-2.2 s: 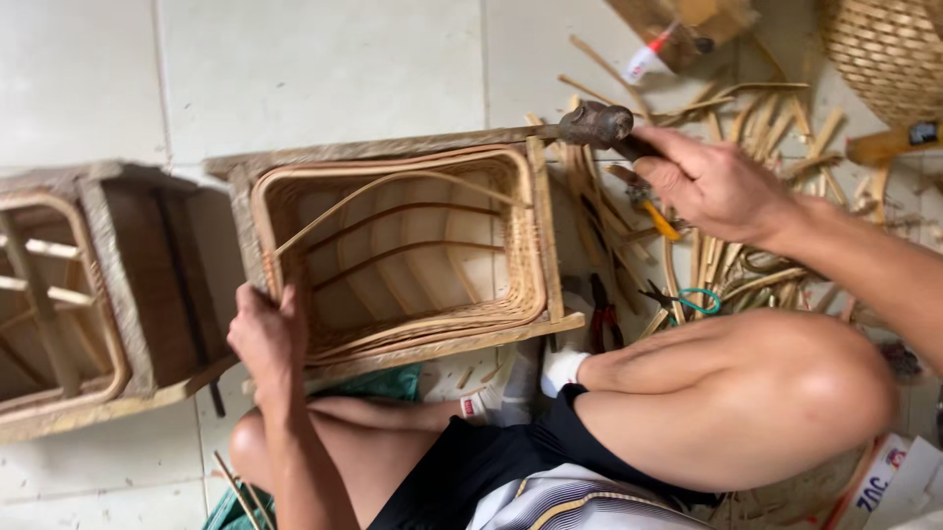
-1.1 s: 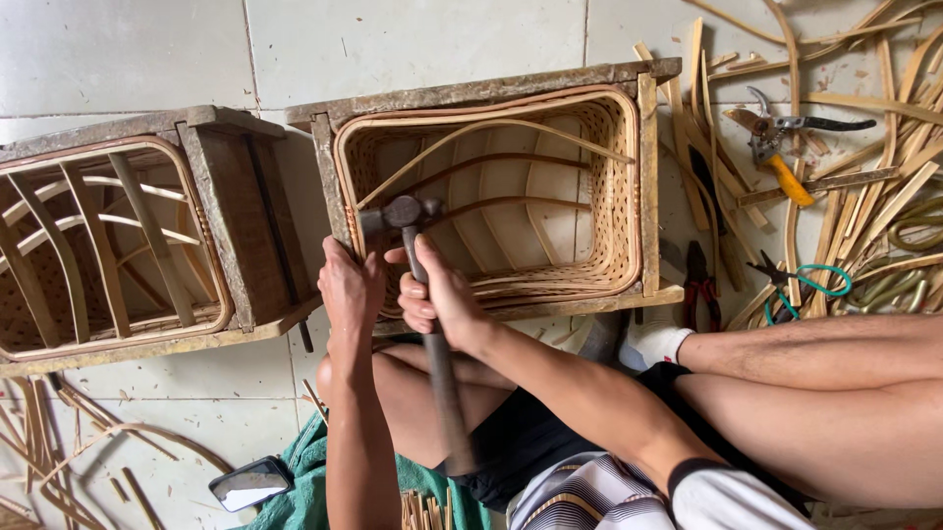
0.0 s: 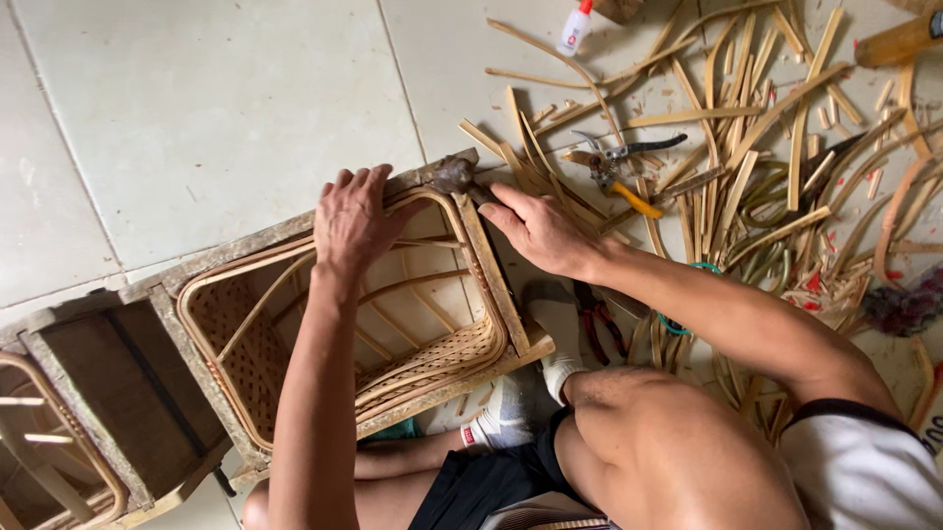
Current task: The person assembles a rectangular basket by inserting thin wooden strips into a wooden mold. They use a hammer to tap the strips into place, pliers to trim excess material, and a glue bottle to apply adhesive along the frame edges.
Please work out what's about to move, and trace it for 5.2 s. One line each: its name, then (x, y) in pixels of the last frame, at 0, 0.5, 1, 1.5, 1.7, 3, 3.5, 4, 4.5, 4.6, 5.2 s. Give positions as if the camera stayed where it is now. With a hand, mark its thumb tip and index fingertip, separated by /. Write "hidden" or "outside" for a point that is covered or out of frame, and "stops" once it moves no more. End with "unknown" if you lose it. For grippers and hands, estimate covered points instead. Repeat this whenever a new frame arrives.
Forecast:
hammer: (523, 221) (588, 272) (583, 257) stops
red-handled pliers: (594, 318) (594, 318) (594, 318) (594, 318) (594, 318) (546, 260) (432, 241) (421, 244) (469, 229) (506, 241) (621, 331)
left hand: (429, 211)/(387, 178) (423, 209)/(378, 196) (416, 219)/(366, 205) (372, 239)/(315, 234) (369, 233)/(313, 232) (420, 174)/(382, 141) (425, 170)/(377, 155) (415, 168)/(382, 154) (412, 184)/(357, 166) (406, 177)/(355, 162) (453, 380)/(435, 330)
right hand: (490, 210)/(490, 198) (549, 267)/(549, 238) (561, 273)/(550, 256) (646, 329)/(649, 318) (616, 357)/(632, 332) (560, 310)/(534, 291) (434, 270)/(420, 252) (433, 272)/(415, 256) (490, 264)/(478, 269) (524, 293)/(517, 292) (617, 363)/(632, 351)

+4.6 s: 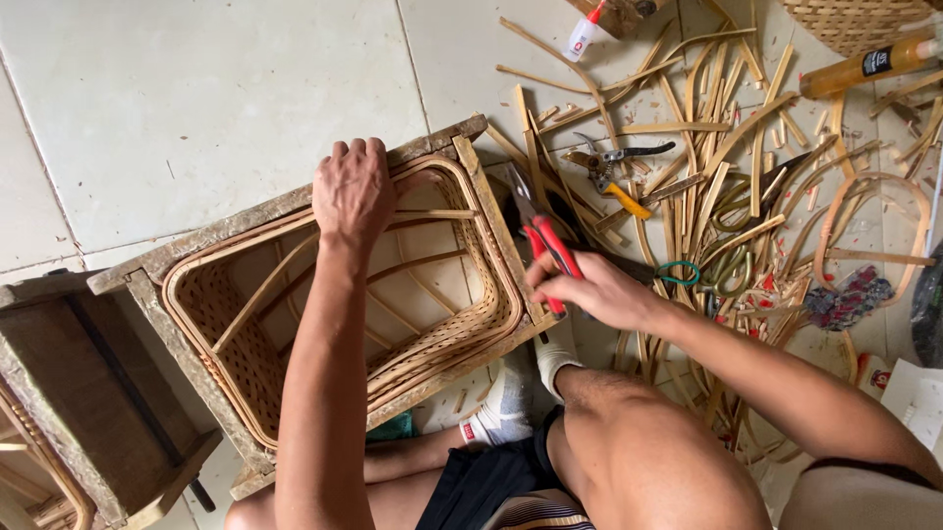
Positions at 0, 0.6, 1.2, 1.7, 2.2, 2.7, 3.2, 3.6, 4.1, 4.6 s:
red-handled pliers: (539, 236) (604, 330) (634, 281) (534, 261) (501, 253) (544, 262) (591, 292) (599, 304) (595, 297) (595, 297)
long pale bamboo strip: (586, 91) (586, 91) (586, 91) (586, 91) (586, 91) (586, 91) (586, 91) (586, 91) (572, 82) (564, 33)
left hand: (419, 178)/(366, 162) (463, 378)/(447, 328) (500, 331)/(495, 324) (514, 332)/(508, 322) (515, 329)/(512, 323) (506, 355)/(484, 320) (428, 396)/(414, 351) (416, 400)/(405, 357) (440, 388)/(412, 336) (250, 363)/(186, 377)
right hand: (546, 286)/(535, 287) (602, 361)/(615, 349) (651, 315)/(640, 304) (584, 258)/(539, 235) (541, 256)/(527, 230) (595, 242)/(567, 227) (596, 314)/(605, 299) (598, 329)/(612, 315) (540, 90)/(537, 77) (544, 7)/outside

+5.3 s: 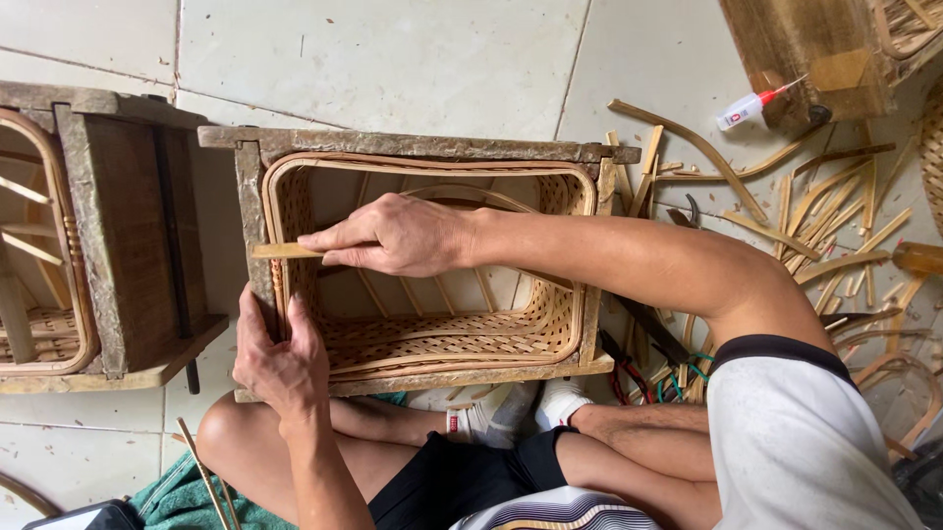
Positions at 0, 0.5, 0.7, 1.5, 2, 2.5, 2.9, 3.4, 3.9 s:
long curved bamboo strip: (704, 147) (704, 147) (704, 147) (704, 147) (687, 152) (753, 129) (441, 259) (418, 274) (433, 276)
left hand: (292, 299)/(251, 282) (292, 296)/(247, 278) (292, 289)/(255, 263) (283, 306)/(210, 286) (272, 326)/(229, 302) (276, 328)/(226, 307) (298, 321)/(246, 313) (297, 324)/(246, 313) (291, 316)/(279, 284)
right hand: (337, 267)/(304, 246) (350, 271)/(319, 251) (353, 273)/(328, 260) (381, 266)/(387, 236) (671, 130)/(673, 106) (714, 37)/(708, 19) (317, 307)/(273, 273) (318, 310)/(280, 288) (325, 311)/(300, 297)

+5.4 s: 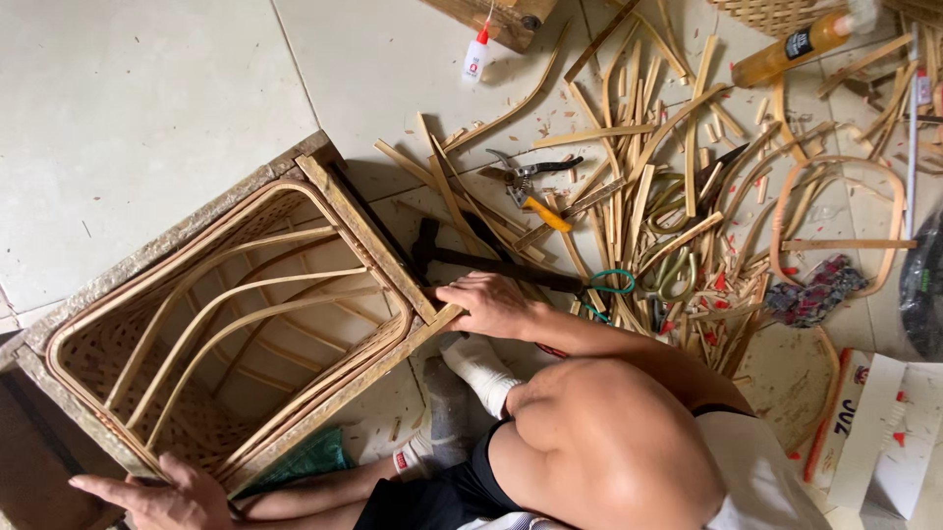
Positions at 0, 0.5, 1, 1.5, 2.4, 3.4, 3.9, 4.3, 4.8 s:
short bamboo strip: hidden (448, 165) (444, 105) (339, 230) (517, 227) (445, 128) (343, 230) (337, 234) (340, 245)
left hand: (167, 467)/(83, 493) (351, 385)/(340, 361) (376, 392)/(358, 353) (383, 384)/(365, 347) (381, 397)/(356, 354) (386, 390)/(354, 343) (391, 384)/(368, 350) (283, 294)/(251, 265) (276, 215)/(232, 213)
right hand: (446, 332)/(441, 297) (459, 169)/(444, 165) (472, 45)/(463, 36) (313, 157)/(294, 138) (481, 187)/(476, 168) (427, 97)/(415, 82) (321, 208)/(309, 177) (308, 215)/(293, 186) (302, 228)/(285, 204)

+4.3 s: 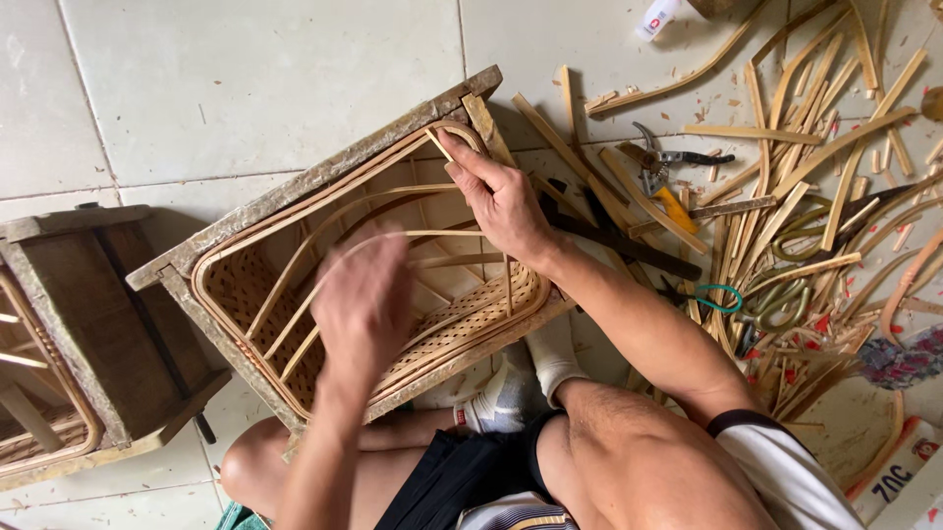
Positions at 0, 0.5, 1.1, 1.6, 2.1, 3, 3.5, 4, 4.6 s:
wooden mold holding a woven basket: (368, 268) (368, 268) (373, 280) (375, 275) (368, 269) (372, 268) (360, 282) (349, 279) (381, 263)
short bamboo strip: (489, 206) (484, 216) (485, 235) (487, 217) stops
short bamboo strip: hidden hidden hidden (601, 71) (457, 224) (446, 236) (435, 260) (444, 243) (444, 243)
short greenish bamboo strip: (648, 203) (648, 203) (648, 203) (648, 203) (648, 203) (648, 203) (648, 203) (648, 215) (656, 151)
left hand: (415, 255)/(397, 222) (406, 160)/(359, 146) (371, 177)/(401, 141) (395, 178)/(354, 113) (451, 377)/(435, 332) (378, 278)/(380, 249) (349, 202)/(364, 165) (386, 400)/(379, 363) (424, 381)/(423, 359)
right hand: (452, 173)/(443, 137) (440, 185)/(425, 153) (426, 194)/(418, 176) (589, 42)/(588, 49) (424, 186)/(411, 146) (402, 206)/(392, 173) (380, 225)/(366, 193) (606, 185)/(614, 181) (655, 115)/(655, 117)

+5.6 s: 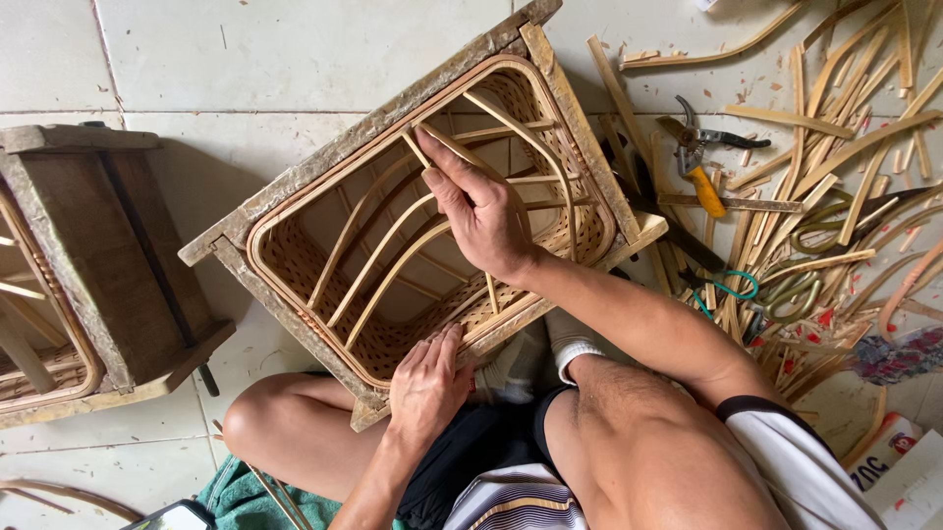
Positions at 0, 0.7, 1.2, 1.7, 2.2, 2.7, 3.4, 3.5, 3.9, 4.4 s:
wooden mold holding a woven basket: (430, 221) (435, 222) (427, 238) (414, 251) (370, 247) (436, 216) (432, 216) (432, 216) (439, 217) (442, 215)
short greenish bamboo strip: (469, 213) (469, 211) (461, 228) (470, 251) (457, 210) stops
short bamboo strip: hidden hidden hidden hidden (659, 182) (492, 201) (397, 249) (396, 254) (397, 265) (400, 264)
left hand: (468, 360)/(454, 325) (406, 265)/(394, 237) (358, 179)/(384, 135) (351, 193)/(351, 161) (401, 400)/(371, 359) (442, 377)/(428, 343) (442, 369)/(415, 334) (387, 329)/(354, 298) (284, 230)/(292, 193) (285, 233)/(300, 200)
right hand: (436, 181)/(425, 141) (433, 173)/(421, 136) (405, 193)/(390, 162) (440, 221)/(427, 177) (644, 158)/(649, 173) (473, 178)/(456, 137) (358, 223)/(340, 190) (349, 225)/(331, 190) (334, 237)/(314, 206) (332, 240)/(314, 211)

